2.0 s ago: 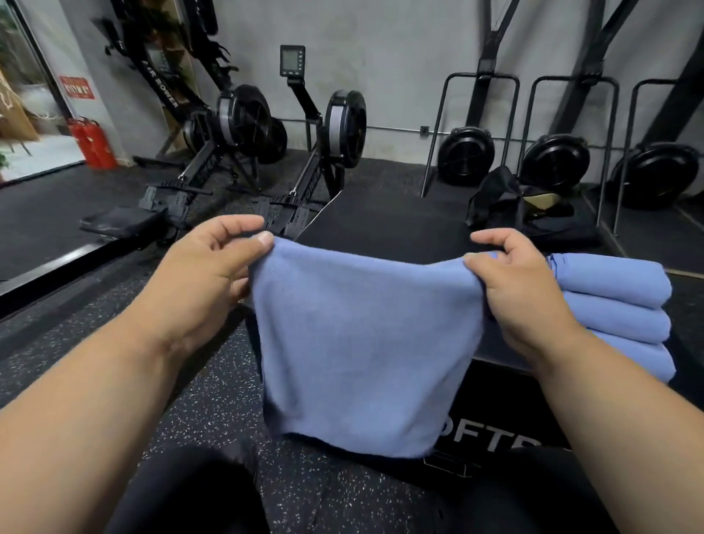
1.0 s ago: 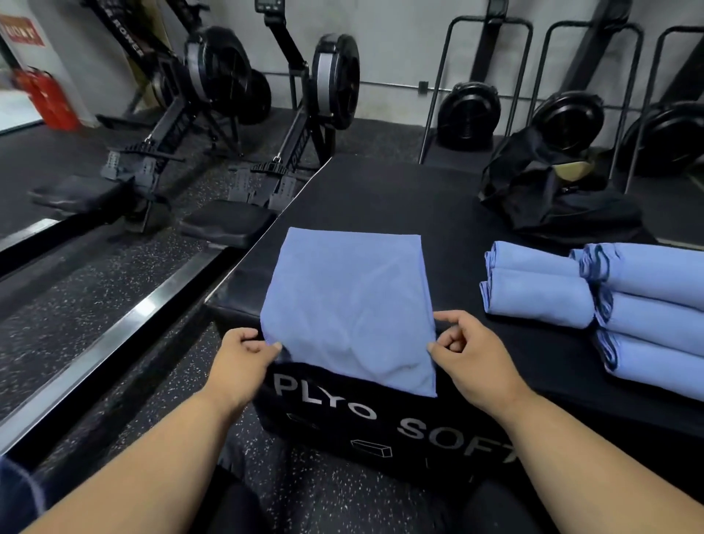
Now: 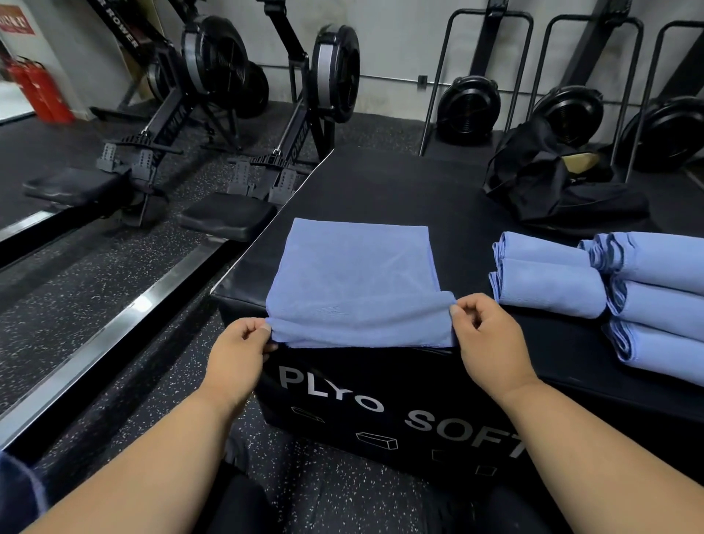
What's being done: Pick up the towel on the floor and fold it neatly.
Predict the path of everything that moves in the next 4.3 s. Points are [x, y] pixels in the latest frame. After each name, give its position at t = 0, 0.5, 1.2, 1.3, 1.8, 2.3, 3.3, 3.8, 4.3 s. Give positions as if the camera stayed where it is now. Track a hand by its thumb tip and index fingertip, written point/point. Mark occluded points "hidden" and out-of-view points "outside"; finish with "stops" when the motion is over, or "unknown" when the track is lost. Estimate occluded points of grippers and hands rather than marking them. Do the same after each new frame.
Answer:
light blue towel: [359, 286] [358, 290] [359, 287] [360, 286] [357, 283] [354, 285] [374, 313] [365, 319] [366, 325]
left hand: [267, 329]/[275, 331] [273, 332]/[280, 340] [290, 320]/[285, 337] [289, 319]/[285, 336] [284, 314]/[285, 332] [289, 322]/[287, 326] [270, 317]/[256, 303] [284, 364]/[273, 352] [269, 346]/[254, 318]
right hand: [457, 307]/[452, 316] [448, 320]/[448, 332] [454, 298]/[452, 314] [457, 296]/[454, 312] [444, 281]/[441, 290] [424, 299]/[424, 304] [463, 333]/[470, 347] [434, 368]/[433, 371] [444, 370]/[438, 354]

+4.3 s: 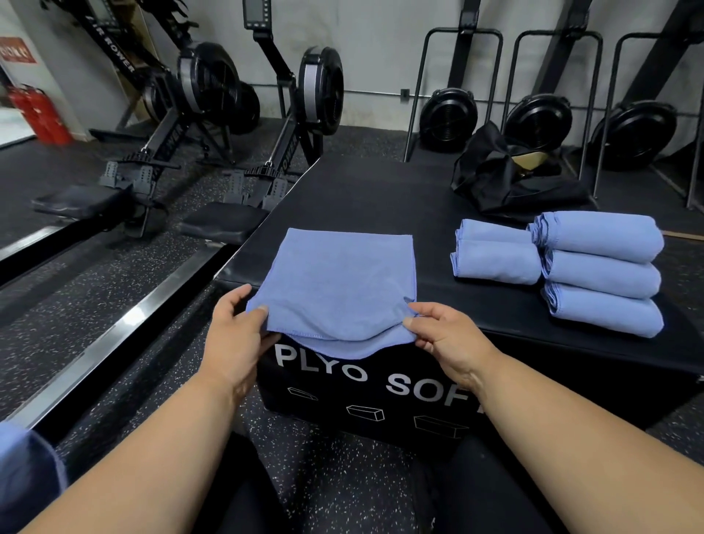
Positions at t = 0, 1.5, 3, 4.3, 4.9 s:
light blue towel: [341, 290] [324, 351] [352, 406] [319, 417] [324, 396]
left hand: [264, 308]/[252, 288] [210, 345]/[191, 283] [211, 340]/[202, 325] [155, 343]/[177, 318] [187, 297]/[203, 276]
right hand: [404, 323]/[400, 312] [467, 285]/[463, 237] [476, 282]/[473, 264] [464, 365]/[487, 368] [450, 331]/[458, 298]

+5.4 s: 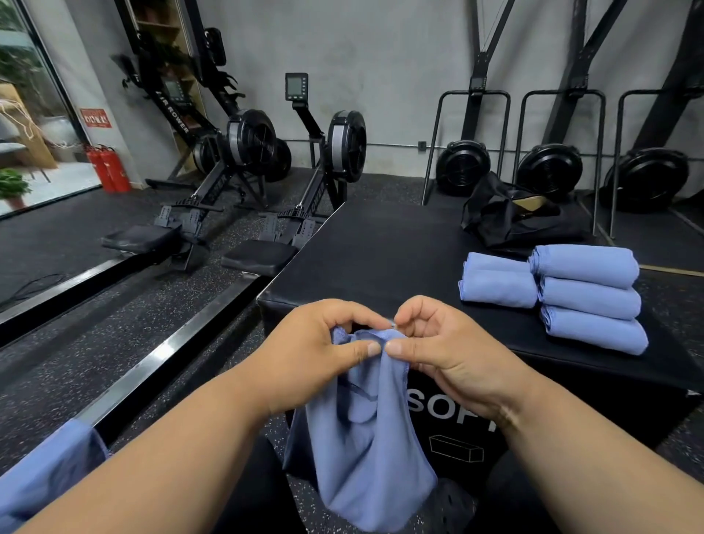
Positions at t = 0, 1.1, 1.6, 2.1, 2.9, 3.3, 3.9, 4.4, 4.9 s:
light blue towel: [365, 429] [362, 425] [366, 427] [367, 435] [367, 442] [348, 387] [353, 386] [356, 386] [362, 431]
left hand: [375, 345]/[387, 325] [378, 346]/[371, 353] [386, 353]/[364, 366] [382, 355]/[351, 368] [384, 360]/[351, 367] [279, 326]/[270, 321] [280, 329]/[263, 318] [321, 324]/[305, 318] [369, 340]/[351, 331]
right hand: [383, 352]/[394, 326] [396, 339]/[403, 320] [389, 348]/[388, 322] [388, 346]/[391, 322] [392, 365]/[388, 329] [453, 324]/[454, 302] [460, 325]/[463, 311] [412, 338]/[409, 318] [374, 334]/[375, 321]

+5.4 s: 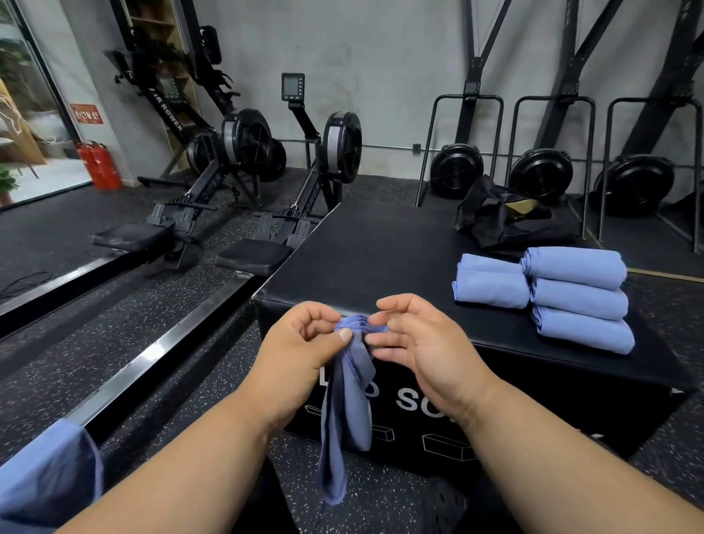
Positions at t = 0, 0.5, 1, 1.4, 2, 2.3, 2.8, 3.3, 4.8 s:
light blue towel: [347, 402] [340, 405] [363, 382] [350, 386] [360, 243] [359, 211] [359, 294] [358, 302] [360, 304]
left hand: [349, 336]/[340, 322] [331, 337]/[323, 309] [304, 328]/[303, 311] [309, 332]/[309, 313] [317, 178]/[310, 164] [322, 219]/[320, 203] [330, 302]/[330, 288] [331, 320]/[327, 306] [335, 315]/[324, 311]
right hand: [388, 328]/[376, 307] [380, 357]/[383, 351] [390, 327]/[381, 297] [390, 347]/[378, 324] [386, 177]/[383, 179] [389, 213]/[388, 215] [386, 302]/[387, 310] [381, 315]/[389, 318] [402, 343]/[382, 326]

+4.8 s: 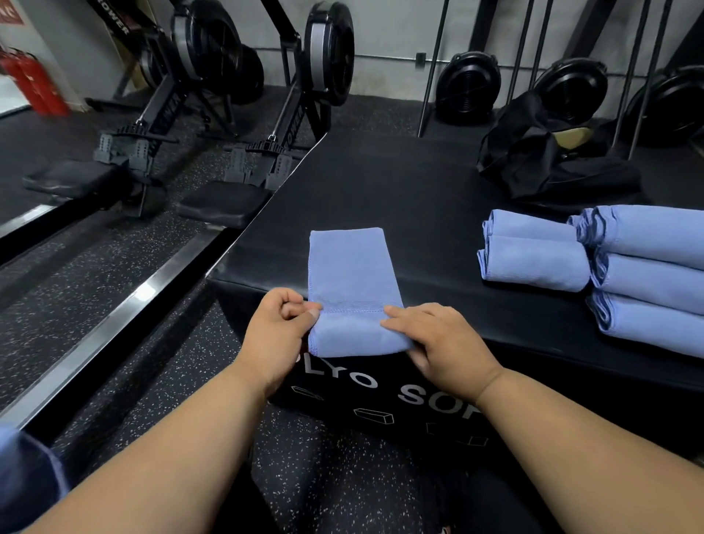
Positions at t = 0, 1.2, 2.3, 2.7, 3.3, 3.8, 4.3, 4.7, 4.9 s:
light blue towel: [353, 293] [347, 281] [347, 285] [350, 285] [371, 280] [521, 302] [528, 301] [543, 304] [543, 304]
left hand: [317, 310]/[302, 305] [318, 298]/[307, 280] [317, 317]/[321, 269] [318, 273]/[297, 266] [342, 261]/[325, 242] [487, 278]/[455, 252] [507, 271]/[463, 254] [395, 292]/[383, 278] [223, 332]/[215, 319]
right hand: [412, 347]/[384, 323] [396, 287]/[400, 257] [390, 310]/[383, 261] [385, 272]/[394, 258] [400, 263]/[411, 241] [569, 287]/[585, 266] [550, 318]/[548, 289] [473, 327]/[464, 293] [375, 352]/[359, 324]

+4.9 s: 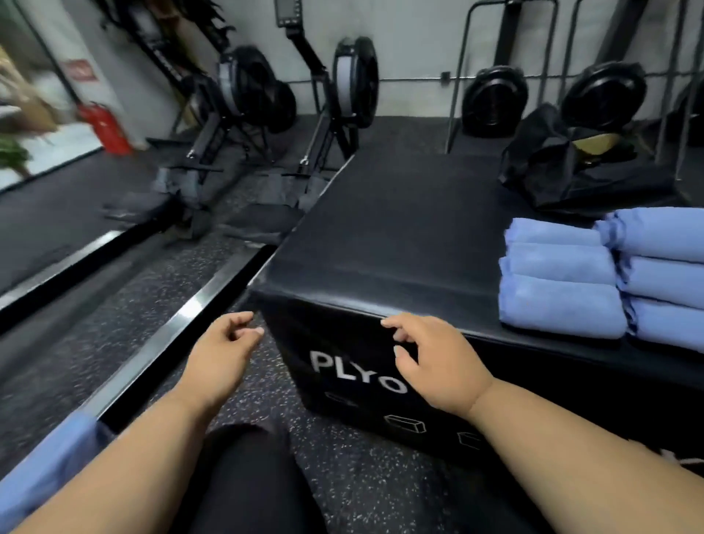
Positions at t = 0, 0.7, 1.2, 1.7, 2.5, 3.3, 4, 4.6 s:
light blue towel: [49, 462] [49, 462] [34, 483] outside [274, 361] [335, 422] [331, 456] [342, 468]
left hand: [264, 332]/[256, 321] [24, 528]/outside [21, 511]/[4, 513] outside [97, 316]/[130, 248] [202, 365]/[175, 313] [242, 410]/[216, 327] [314, 439]/[265, 313]
right hand: [397, 350]/[382, 324] [131, 402]/[114, 394] [126, 392]/[109, 388] [115, 380]/[102, 368] [323, 339]/[347, 298] [418, 313]/[420, 273] [404, 360]/[406, 326] [360, 368]/[330, 320]

